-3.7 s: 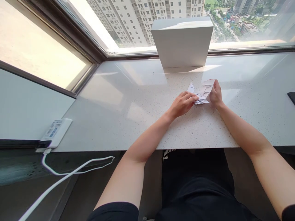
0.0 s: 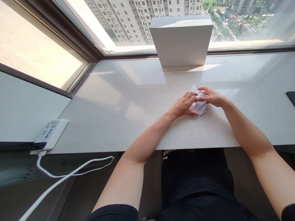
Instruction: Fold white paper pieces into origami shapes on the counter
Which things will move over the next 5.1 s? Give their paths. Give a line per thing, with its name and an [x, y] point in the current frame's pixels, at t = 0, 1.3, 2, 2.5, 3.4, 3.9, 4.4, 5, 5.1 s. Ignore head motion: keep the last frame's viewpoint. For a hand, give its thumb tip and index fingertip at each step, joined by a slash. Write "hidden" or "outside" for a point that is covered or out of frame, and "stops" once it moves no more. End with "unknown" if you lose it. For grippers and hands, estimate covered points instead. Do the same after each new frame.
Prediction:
pile of folded white paper pieces: [198, 103] [195, 96] [197, 101] [199, 107] [194, 99] [179, 93] [145, 91] [126, 96] [126, 96]
left hand: [197, 114]/[196, 103] [192, 97]/[190, 96] [197, 102]/[192, 89] [198, 112]/[198, 92] [203, 112]/[201, 99] [191, 99]/[186, 91] [159, 89]/[148, 84] [140, 90]/[128, 87] [142, 89]/[129, 85]
right hand: [195, 100]/[195, 90] [195, 96]/[196, 85] [200, 84]/[198, 84] [196, 100]/[196, 93] [204, 83]/[204, 87] [205, 83]/[204, 88] [209, 84]/[209, 85] [209, 87]/[208, 87] [208, 87]/[208, 87]

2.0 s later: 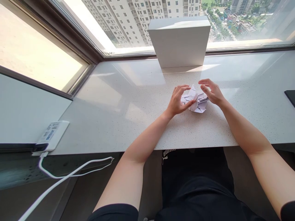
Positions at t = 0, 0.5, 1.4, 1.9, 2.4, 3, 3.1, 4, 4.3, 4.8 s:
pile of folded white paper pieces: [195, 101] [198, 107] [193, 99] [178, 93] [144, 92] [126, 97] stops
left hand: [196, 102]/[191, 89] [198, 112]/[197, 92] [202, 112]/[200, 99] [190, 99]/[185, 91] [158, 89]/[148, 85] [140, 91]/[128, 88] [142, 90]/[128, 86] [184, 100]/[183, 93] stops
right hand: [199, 85]/[197, 84] [195, 100]/[195, 93] [203, 83]/[203, 87] [203, 83]/[203, 88] [208, 84]/[208, 85] [208, 87]/[208, 87] [207, 87]/[207, 87] [195, 97]/[193, 92] stops

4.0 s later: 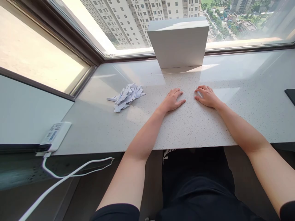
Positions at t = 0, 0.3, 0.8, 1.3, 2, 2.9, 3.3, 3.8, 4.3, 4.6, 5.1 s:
pile of folded white paper pieces: [127, 97] [127, 97] [127, 97] [127, 97] [125, 98] [136, 94] [160, 92] [187, 101] [199, 109] stops
left hand: [184, 101]/[183, 94] [184, 100]/[183, 93] [184, 100]/[183, 93] [184, 100]/[183, 94] [141, 85]/[140, 83] [142, 90]/[132, 89] [165, 91]/[158, 86] [191, 105]/[187, 95] [199, 117]/[202, 104] [196, 100]/[197, 95] [187, 99]/[187, 97]
right hand: [195, 97]/[193, 92] [194, 97]/[193, 92] [194, 97]/[193, 92] [194, 97]/[193, 92] [194, 97]/[193, 92] [194, 97]/[192, 92] [196, 94]/[194, 89] [200, 87]/[198, 84] [198, 90]/[195, 89] [198, 94]/[193, 89] [199, 95]/[194, 91]

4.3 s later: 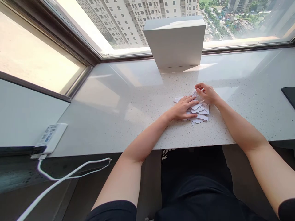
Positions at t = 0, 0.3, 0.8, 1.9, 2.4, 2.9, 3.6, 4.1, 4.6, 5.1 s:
white origami paper boat: hidden hidden [190, 96] [188, 91] [187, 90] [185, 90] [187, 90] [185, 90] [182, 90] [186, 91]
white origami paper boat: hidden hidden hidden hidden hidden hidden [196, 112] [196, 96] [191, 92] [190, 91]
left hand: [197, 116]/[200, 103] [193, 99]/[195, 94] [185, 98]/[185, 97] [176, 91]/[177, 91] [176, 91]/[177, 91] [177, 90]/[176, 91] [177, 90]/[176, 91] [177, 89]/[176, 91] [178, 90]/[177, 92] [180, 90]/[178, 92]
right hand: [196, 90]/[193, 88] [196, 93]/[190, 88] [196, 94]/[192, 91] [195, 92]/[192, 90] [190, 102]/[189, 101] [191, 101]/[191, 100] [186, 106]/[193, 107] [190, 89]/[195, 92] [191, 92]/[193, 89] [196, 90]/[192, 90]

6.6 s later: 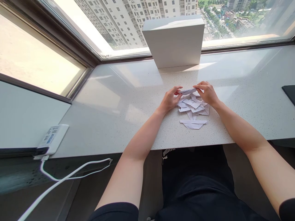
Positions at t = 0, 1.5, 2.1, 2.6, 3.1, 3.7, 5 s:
white origami paper boat: [193, 124] [193, 124] [194, 126] [193, 124] [201, 119] [192, 75] [192, 90]
right hand: [195, 88]/[191, 88] [196, 89]/[191, 86] [183, 127]/[184, 124] [184, 126]/[183, 126] [184, 118]/[186, 118] [197, 83]/[202, 81] [199, 87]/[193, 83]

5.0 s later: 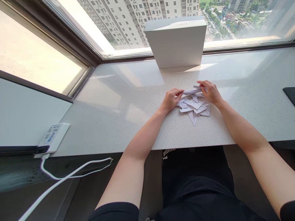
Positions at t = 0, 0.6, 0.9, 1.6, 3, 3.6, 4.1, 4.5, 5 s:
right hand: [200, 88]/[194, 84] [193, 96]/[187, 91] [192, 94]/[187, 91] [197, 90]/[196, 87] [198, 91]/[196, 91] [198, 91]/[195, 90] [198, 91]/[196, 91] [198, 91]/[196, 91] [198, 88]/[198, 87]

